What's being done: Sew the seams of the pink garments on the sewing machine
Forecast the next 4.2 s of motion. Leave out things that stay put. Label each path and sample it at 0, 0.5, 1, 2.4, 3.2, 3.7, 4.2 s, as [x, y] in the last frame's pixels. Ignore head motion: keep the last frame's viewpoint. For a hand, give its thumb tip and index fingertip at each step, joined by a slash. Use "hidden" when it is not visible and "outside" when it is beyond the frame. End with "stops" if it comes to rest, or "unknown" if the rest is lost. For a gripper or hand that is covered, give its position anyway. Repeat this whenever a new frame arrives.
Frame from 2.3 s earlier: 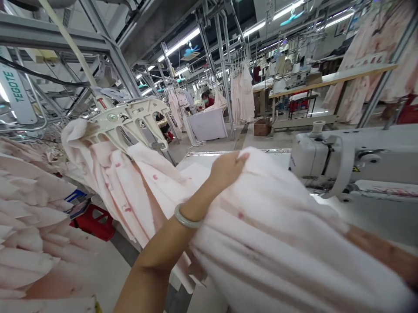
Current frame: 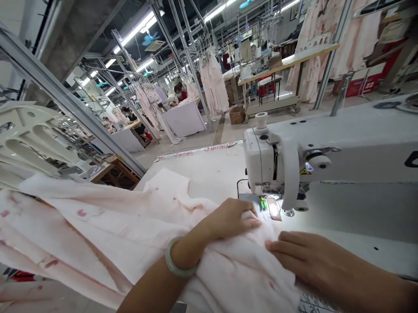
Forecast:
pink printed garment: [189, 224] [185, 223] [187, 226] [188, 221] [186, 233] [188, 231] [185, 219]
left hand: [257, 222]/[256, 223] [257, 213]/[257, 215] [258, 215]/[257, 213] [253, 204]/[252, 208] [253, 241]/[254, 245] [265, 267]/[276, 257] [256, 221]/[264, 219]
right hand: [287, 256]/[266, 258] [283, 242]/[266, 239] [279, 236]/[261, 225] [276, 233]/[261, 217] outside/[270, 309] [300, 312]/[281, 311] [295, 247]/[271, 248]

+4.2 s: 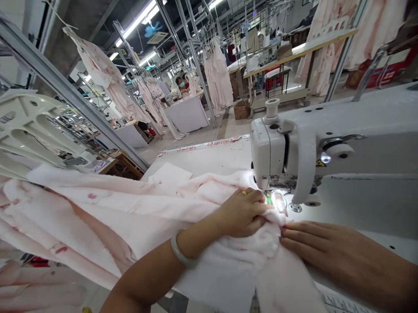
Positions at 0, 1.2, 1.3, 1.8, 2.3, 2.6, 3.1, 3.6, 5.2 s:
pink printed garment: [189, 213] [192, 218] [192, 217] [197, 217] [197, 219] [198, 220] [196, 225] [194, 218] [177, 206]
left hand: [262, 216]/[271, 215] [249, 216]/[263, 213] [255, 216]/[266, 219] [266, 231]/[279, 231] [280, 219]/[269, 231] [278, 226]/[281, 237] [273, 245]/[283, 229] [268, 232]/[277, 219] [195, 229]/[208, 223]
right hand: [304, 244]/[278, 243] [284, 239]/[262, 219] [287, 241]/[264, 219] [307, 268]/[291, 272] [303, 274]/[290, 279] [305, 275]/[288, 277] [305, 256]/[297, 263] [293, 231]/[269, 211] unknown

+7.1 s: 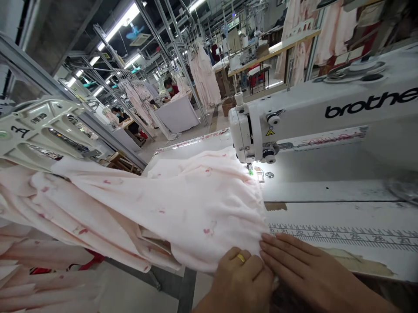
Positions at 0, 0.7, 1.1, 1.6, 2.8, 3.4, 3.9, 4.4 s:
pink printed garment: [189, 209] [192, 186] [194, 192] [194, 190] [192, 187] [192, 187] [188, 185] [185, 181]
left hand: [266, 269]/[269, 288] [252, 189]/[253, 195] [254, 189]/[254, 186] [247, 187]/[252, 187] [244, 190]/[253, 188] [249, 195]/[255, 197] [252, 191]/[258, 184] [243, 186]/[249, 187]
right hand: [285, 265]/[259, 259] [269, 254]/[274, 267] unknown

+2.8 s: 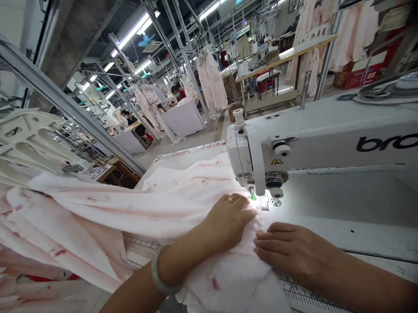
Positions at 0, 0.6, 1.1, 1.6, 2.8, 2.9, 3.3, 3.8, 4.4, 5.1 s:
pink printed garment: [183, 209] [183, 210] [179, 205] [178, 199] [178, 199] [178, 200] [179, 199] [178, 197] [177, 192] [177, 191]
left hand: [244, 218]/[255, 216] [248, 225]/[256, 228] [253, 221]/[260, 211] [243, 211]/[250, 213] [246, 215]/[246, 219] [247, 216]/[247, 222] [255, 226]/[260, 225] [252, 224]/[256, 224] [251, 205]/[252, 209] [248, 211]/[253, 212]
right hand: [265, 249]/[253, 257] [268, 249]/[254, 255] [267, 236]/[251, 244] [260, 218]/[254, 228] [268, 229]/[264, 237] [269, 229]/[265, 238] [269, 235]/[278, 247] [267, 220]/[257, 219] [269, 213]/[259, 215] [267, 212]/[257, 208]

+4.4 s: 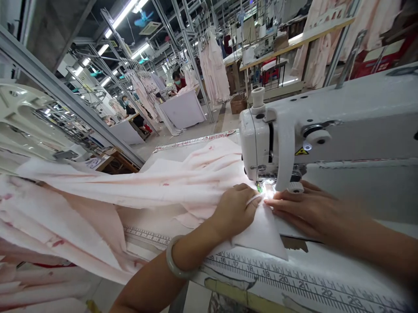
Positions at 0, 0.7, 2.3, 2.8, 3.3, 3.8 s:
left hand: [258, 199]/[259, 204] [255, 205]/[259, 206] [258, 223]/[256, 227] [264, 224]/[262, 227] [264, 228]/[266, 223] [257, 213]/[264, 207]

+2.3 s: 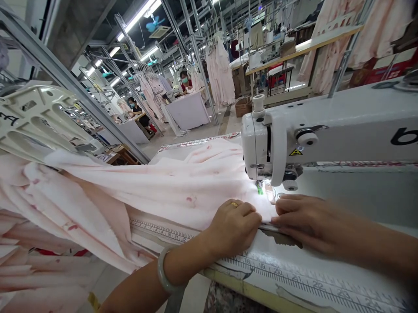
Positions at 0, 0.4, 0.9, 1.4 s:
left hand: [257, 220]/[255, 224] [263, 221]/[261, 225] [262, 225]/[264, 221] [256, 211]/[263, 206]

